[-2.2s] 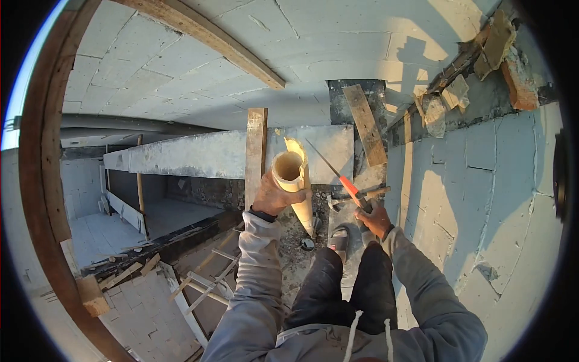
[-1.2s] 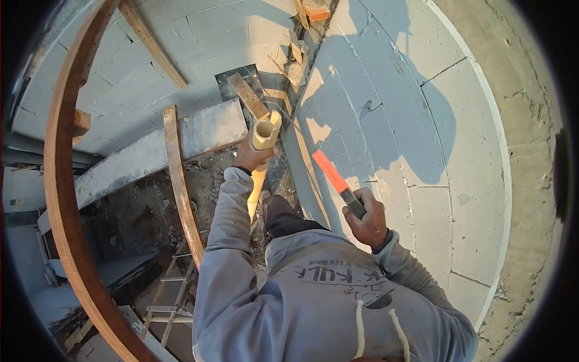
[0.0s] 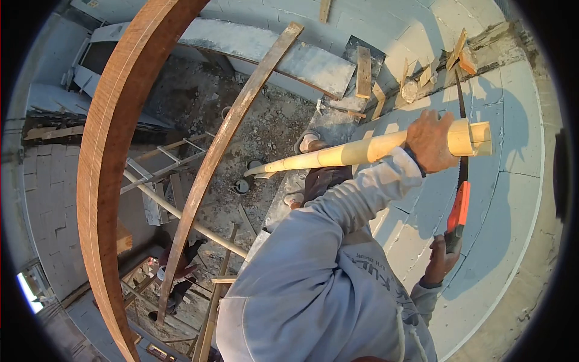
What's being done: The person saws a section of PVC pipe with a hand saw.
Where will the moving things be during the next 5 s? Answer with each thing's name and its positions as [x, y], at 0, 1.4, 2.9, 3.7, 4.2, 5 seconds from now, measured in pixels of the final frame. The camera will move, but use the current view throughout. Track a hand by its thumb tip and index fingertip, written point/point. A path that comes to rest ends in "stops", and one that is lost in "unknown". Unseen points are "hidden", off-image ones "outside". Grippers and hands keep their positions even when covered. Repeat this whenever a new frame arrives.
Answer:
cream PVC pipe: [366, 151] [363, 105] [402, 97] [401, 97] [401, 96] [415, 94]
hand saw with orange handle: [463, 181] [439, 137] [410, 97] [408, 109] [409, 102] [411, 88]
left hand: [453, 153]/[447, 123] [408, 121]/[408, 105] [408, 90]/[410, 94] [408, 89]/[409, 94] [408, 87]/[410, 92] [407, 102]/[409, 91]
right hand: [440, 236]/[445, 230] [425, 170]/[433, 174] [401, 135]/[418, 120] [400, 141]/[417, 131] [404, 133]/[419, 125] [404, 124]/[418, 116]

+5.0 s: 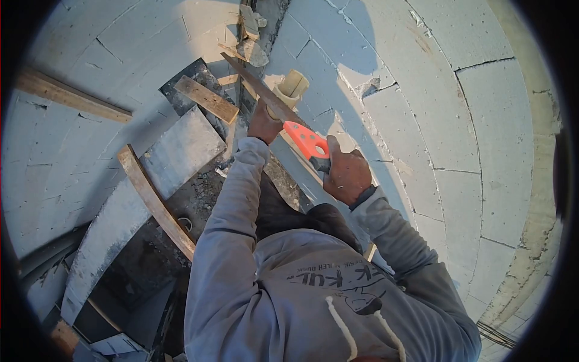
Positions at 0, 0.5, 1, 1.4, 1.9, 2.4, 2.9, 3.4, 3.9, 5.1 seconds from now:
hand saw with orange handle: [282, 114] [282, 114] [284, 115] [278, 109] [316, 156] [307, 143] [275, 105] [304, 137] [323, 165] [322, 166]
right hand: [331, 173]/[331, 141] [334, 170]/[332, 140] [331, 177]/[334, 147] [325, 169]/[327, 142] [358, 219]/[366, 194] [347, 205]/[352, 182] [323, 161]/[326, 139] [344, 203]/[354, 179] [360, 222]/[367, 203] [357, 220]/[366, 205]

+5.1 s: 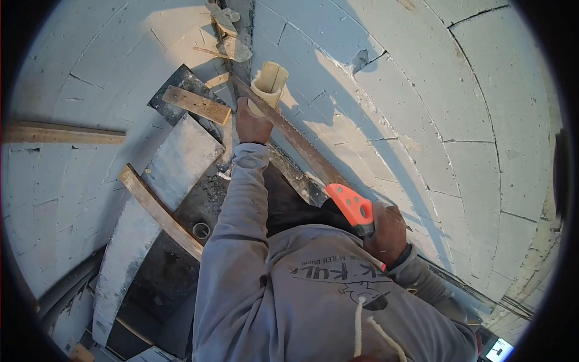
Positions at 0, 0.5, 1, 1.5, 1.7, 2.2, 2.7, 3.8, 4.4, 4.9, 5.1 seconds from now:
hand saw with orange handle: [312, 159] [268, 115] [257, 106] [303, 142] [272, 115] [265, 112] [289, 131] [261, 104] [286, 130] [307, 146] [263, 106]
right hand: [360, 215]/[368, 197] [333, 172]/[335, 153] [322, 164]/[324, 142] [358, 210]/[365, 191] [332, 173]/[338, 154] [323, 172]/[326, 153] [346, 199]/[352, 178] [321, 163]/[325, 145] [340, 200]/[346, 181] [362, 212]/[368, 194] [318, 164]/[323, 146]

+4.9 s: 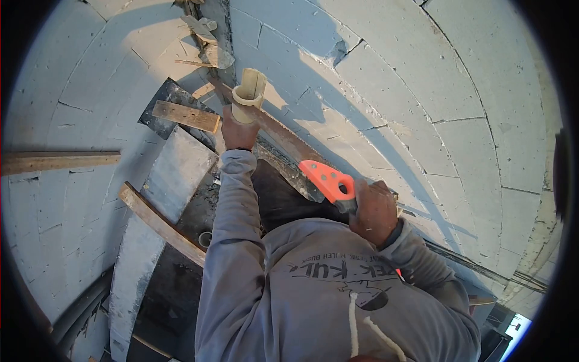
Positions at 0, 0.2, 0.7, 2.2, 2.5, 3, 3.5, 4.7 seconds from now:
hand saw with orange handle: [289, 145] [241, 111] [241, 109] [270, 130] [235, 105] [259, 121] [299, 146] [292, 137]
left hand: [261, 113]/[240, 106] [268, 114]/[244, 109] [252, 109]/[242, 104] [248, 109]/[234, 102] [257, 108]/[239, 103] [260, 115]/[237, 111] [257, 107]/[236, 107] [260, 109]/[235, 108]
right hand: [353, 204]/[356, 186] [303, 161]/[305, 142] [297, 161]/[299, 145] [337, 190]/[339, 173] [308, 161]/[311, 143] [322, 182]/[324, 162] [364, 203]/[367, 186] [355, 195]/[355, 172]

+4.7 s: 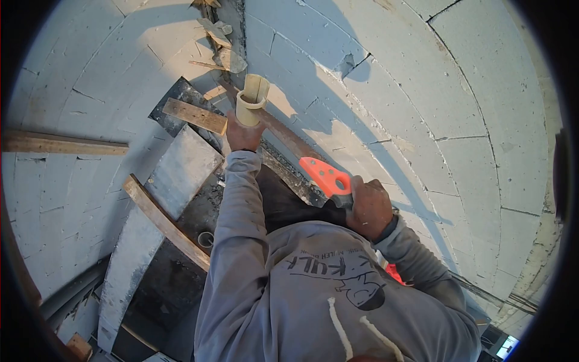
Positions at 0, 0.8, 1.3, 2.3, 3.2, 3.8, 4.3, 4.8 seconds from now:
cream PVC pipe: [250, 107] [248, 107] [245, 109] [244, 108] [233, 101] [259, 115] [245, 109] [243, 121]
hand saw with orange handle: [293, 145] [274, 132] [296, 153] [263, 118] [269, 129] [254, 114] [380, 210] [378, 176]
small PVC ring offcut: hidden hidden hidden hidden hidden hidden [243, 106] [240, 94]
left hand: [266, 116]/[242, 113] [264, 123]/[243, 111] [265, 124]/[245, 111] [263, 120]/[242, 108] [248, 109]/[229, 104] [267, 120]/[250, 110] [260, 119]/[239, 101] [258, 101]/[236, 86]
right hand: [350, 205]/[352, 183] [333, 190]/[335, 169] [353, 216]/[357, 193] [322, 170]/[326, 153] [329, 189]/[330, 171] [315, 165]/[316, 148] [433, 259]/[439, 248] [413, 212]/[417, 207]

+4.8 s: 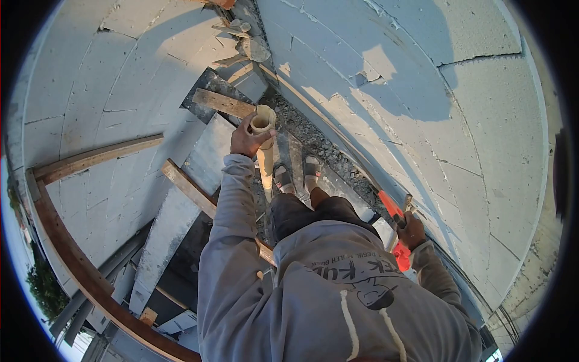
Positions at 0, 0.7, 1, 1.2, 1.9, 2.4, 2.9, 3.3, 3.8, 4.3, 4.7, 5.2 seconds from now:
cream PVC pipe: [264, 145] [266, 143] [263, 137] [261, 138] [263, 131] [260, 129] [259, 129] [262, 128] [256, 127] [252, 123] [246, 118] [245, 116]
hand saw with orange handle: [376, 188] [372, 169] [367, 155] [341, 118] [292, 132] [291, 136] [289, 136] [284, 140] [255, 147] [267, 155] [280, 162] [251, 135]
small PVC ring offcut: [260, 124] [248, 96] hidden hidden hidden hidden hidden hidden hidden hidden hidden hidden
left hand: [275, 133]/[256, 113] [252, 113]/[251, 117] [260, 118]/[259, 113] [255, 114]/[257, 116] [272, 135]/[253, 120] [271, 136]/[255, 118] [270, 134]/[254, 118] [273, 135]/[255, 120] [268, 136]/[255, 119] [266, 126]/[249, 118] [259, 124]/[243, 113] [259, 123]/[242, 114]
right hand: [399, 224]/[404, 220] [402, 206]/[407, 197] [389, 195]/[400, 193] [387, 163]/[379, 174] [326, 166]/[333, 153] [324, 166]/[332, 156] [319, 172]/[328, 162] [318, 185]/[327, 163] [289, 210]/[288, 168] [302, 212]/[298, 179] [318, 215]/[311, 182] [289, 183]/[280, 150]

